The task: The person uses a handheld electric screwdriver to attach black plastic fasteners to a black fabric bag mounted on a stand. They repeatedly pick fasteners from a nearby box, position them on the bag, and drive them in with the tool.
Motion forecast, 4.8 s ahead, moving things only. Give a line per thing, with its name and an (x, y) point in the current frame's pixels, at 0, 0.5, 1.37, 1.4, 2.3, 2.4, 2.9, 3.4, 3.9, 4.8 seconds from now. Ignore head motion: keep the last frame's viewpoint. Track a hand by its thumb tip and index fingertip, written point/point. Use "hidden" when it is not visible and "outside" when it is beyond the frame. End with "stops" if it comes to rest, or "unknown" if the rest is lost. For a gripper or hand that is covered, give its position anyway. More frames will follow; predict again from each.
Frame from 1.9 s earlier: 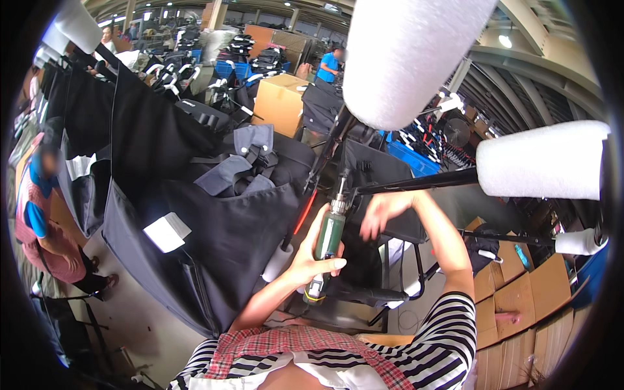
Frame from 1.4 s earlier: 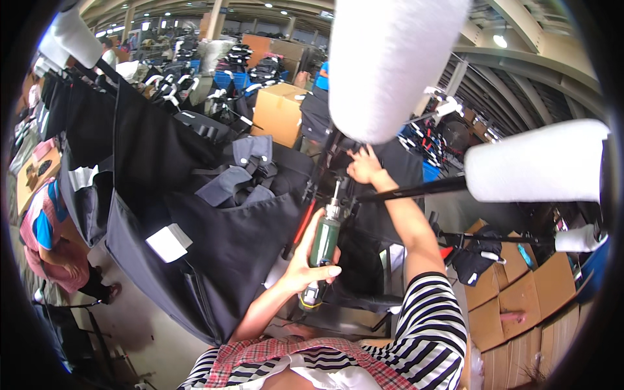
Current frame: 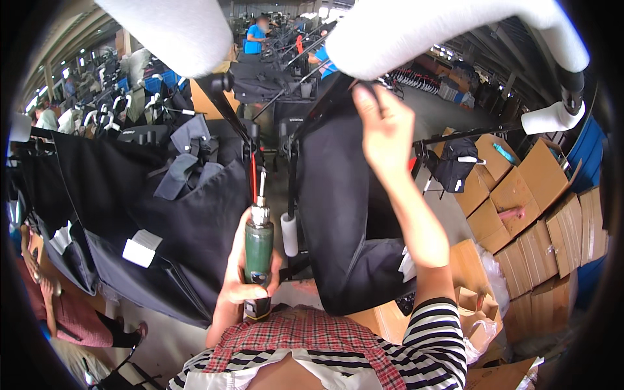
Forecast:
green electric screwdriver: (258, 249) (266, 236) (303, 218) (305, 215) (323, 228) (316, 262) (314, 280) (324, 280) (349, 290) (307, 256)
black fabric stroller with foam-wrapped handles: (351, 205) (353, 193) (364, 198) (365, 198) (362, 219) stops
small black plastic fastener: (263, 170) (279, 156) (338, 118) (338, 116) hidden hidden hidden hidden hidden hidden
small black plastic fastener: hidden hidden hidden hidden hidden hidden hidden hidden (452, 246) (362, 159)
left hand: (269, 293)/(250, 209) (276, 275)/(261, 196) (297, 277)/(306, 172) (298, 274)/(307, 170) (322, 283)/(337, 199) (286, 308)/(335, 249) (276, 318)/(322, 311) (286, 320)/(342, 302) (328, 339)/(361, 247) (297, 319)/(316, 198)
right hand: (356, 92)/(356, 90) (339, 112)/(332, 92) (352, 111)/(339, 96) (354, 111)/(340, 96) (355, 116)/(348, 85) (372, 135)/(366, 118) (407, 299)/(406, 297) (390, 303)/(391, 299) (451, 250)/(455, 246) (398, 213)/(409, 187)

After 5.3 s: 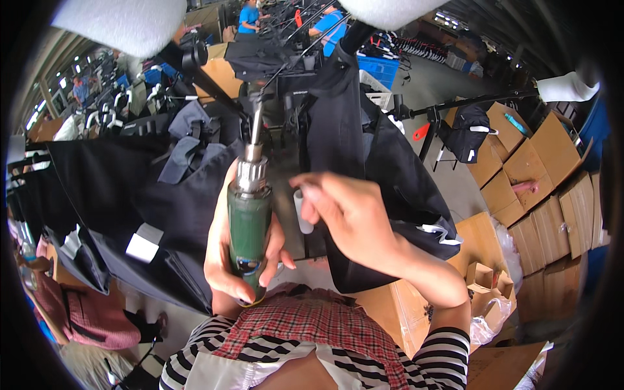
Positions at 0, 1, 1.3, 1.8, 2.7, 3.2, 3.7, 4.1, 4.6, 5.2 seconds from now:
green electric screwdriver: (250, 224) (265, 187) (263, 159) (285, 127) (313, 195) (322, 191) (283, 258) (303, 287) (364, 207) (360, 208)
black fabric stroller with foam-wrapped handles: (366, 180) (377, 172) (379, 179) (382, 186) (378, 181) (376, 179) (388, 191) (388, 191) (388, 149) (404, 160)
small black plastic fastener: (259, 97) (253, 76) (243, 46) (259, 22) (323, 98) (323, 91) hidden hidden hidden hidden
left hand: (244, 297)/(273, 221) (280, 231)/(249, 143) (291, 197)/(238, 117) (323, 146)/(245, 81) (346, 241)/(297, 150) (352, 223)/(308, 145) (295, 290)/(284, 231) (321, 303)/(337, 272) (373, 246)/(364, 165) (362, 244)/(359, 169)
right hand: (308, 195)/(298, 184) (311, 110)/(301, 88) (316, 99)/(321, 82) (335, 102)/(341, 99) (331, 95)/(321, 72) (333, 95)/(324, 67) (388, 122)/(386, 83) (480, 148)/(477, 138) (382, 219)/(377, 217) (460, 203)/(454, 195)

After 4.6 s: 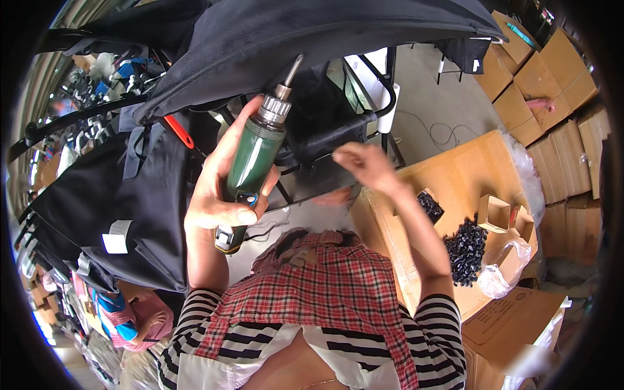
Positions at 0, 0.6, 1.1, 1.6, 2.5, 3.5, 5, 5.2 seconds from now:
green electric screwdriver: (252, 164) (256, 163) (260, 153) (262, 155) (258, 141) (257, 133) (253, 220) (251, 251)
black fabric stroller with foam-wrapped handles: (302, 68) (317, 76) (339, 53) (339, 53) (339, 53) (320, 42) (337, 97) (322, 124)
left hand: (258, 220)/(259, 102) (250, 217)/(262, 107) (252, 198)/(263, 99) (261, 198)/(267, 100) (258, 187)/(264, 84) (255, 174)/(264, 77) (257, 246)/(268, 171) (271, 270)/(272, 222)
right hand: (342, 153)/(340, 151) (450, 121)/(441, 111) (570, 148)/(567, 141) (577, 176)/(574, 168) (423, 68)/(419, 80) (385, 38)/(392, 32) (487, 79)/(498, 87) (455, 96)/(467, 111)

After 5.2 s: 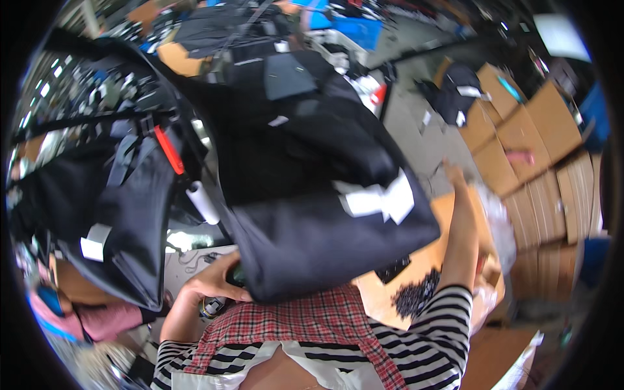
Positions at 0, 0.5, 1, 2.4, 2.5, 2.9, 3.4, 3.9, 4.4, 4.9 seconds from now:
green electric screwdriver: (232, 281) (229, 311) (231, 297) (227, 211) (224, 217) (227, 258) (237, 275) (266, 279) (262, 272) (231, 241)
black fabric stroller with foam-wrapped handles: (307, 166) (267, 161) (186, 173) (87, 215) stops
black fabric stroller with foam-wrapped handles: (229, 34) (229, 34) (229, 34) (214, 47) (214, 52) (234, 80) (270, 112) stops
small black plastic fastener: hidden hidden hidden hidden hidden hidden hidden hidden (398, 257) (309, 159)
left hand: (251, 301)/(255, 256) (244, 294)/(244, 279) (252, 274)/(248, 257) (231, 206)/(234, 207) (232, 213)/(235, 208) (233, 261)/(239, 246) (239, 276)/(244, 273) (272, 284)/(272, 270) (268, 279)/(268, 266) (233, 276)/(246, 211)
right hand: (435, 152)/(445, 165) (357, 101)/(347, 107) (299, 104)/(291, 111) (246, 44)/(250, 58) (214, 66)/(224, 76) (238, 147)/(258, 145) (267, 224)/(274, 205) (399, 260)/(399, 257) (397, 259)/(401, 256) (308, 168)/(311, 160)

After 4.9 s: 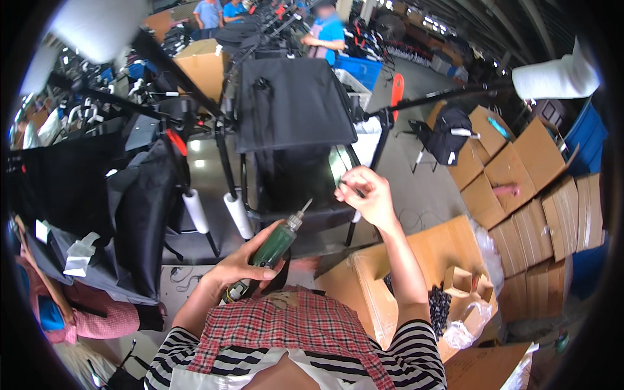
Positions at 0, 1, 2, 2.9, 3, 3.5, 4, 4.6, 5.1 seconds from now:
green electric screwdriver: (271, 250) (206, 235) (205, 174) (182, 193) (173, 203) (181, 218) (171, 224) stops
black fabric stroller with foam-wrapped handles: (293, 132) (293, 132) (283, 130) (272, 134) (277, 147) (317, 198) (290, 203) (276, 196) (283, 189)
small black plastic fastener: (342, 183) (245, 155) (195, 110) (170, 103) (156, 109) (173, 123) (164, 129) (171, 132) (173, 118)
left hand: (275, 280)/(283, 225) (193, 273)/(228, 196) (207, 186)/(201, 145) (191, 224)/(174, 151) (181, 239)/(162, 158) (187, 255)/(186, 186) (175, 261)/(170, 182) (177, 259)/(171, 176) (178, 269)/(172, 171)
right hand: (340, 190)/(344, 184) (251, 158)/(243, 151) (255, 225)/(265, 222) (299, 89)/(303, 47) (320, 198)/(306, 136) (307, 214)/(312, 196) (225, 54)/(226, 51) (225, 61)/(223, 48) (183, 124)/(171, 84)

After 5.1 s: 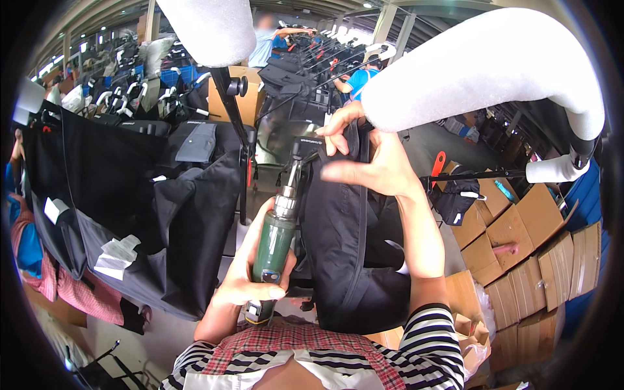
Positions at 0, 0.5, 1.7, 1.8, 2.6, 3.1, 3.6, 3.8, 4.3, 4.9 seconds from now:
green electric screwdriver: (274, 252) (296, 254) (280, 252) (281, 253) (310, 244) (322, 245) (327, 297) (307, 299) (322, 295) (355, 295)
small black plastic fastener: (297, 157) (344, 149) (318, 149) (320, 151) (353, 141) (355, 137) hidden hidden hidden hidden
left hand: (287, 293)/(271, 202) (307, 310)/(299, 198) (292, 309)/(281, 200) (292, 310)/(283, 201) (335, 298)/(310, 189) (351, 292)/(321, 190) (294, 349)/(348, 260) (273, 328)/(303, 339) (290, 337)/(338, 311) (343, 339)/(366, 258)
right hand: (326, 170)/(321, 132) (361, 140)/(352, 118) (350, 141)/(352, 124) (350, 142)/(353, 127) (361, 140)/(353, 116) (367, 141)/(355, 118) (428, 182)/(430, 163) (463, 260)/(463, 261) (403, 323)/(403, 321) (461, 265)/(462, 264)

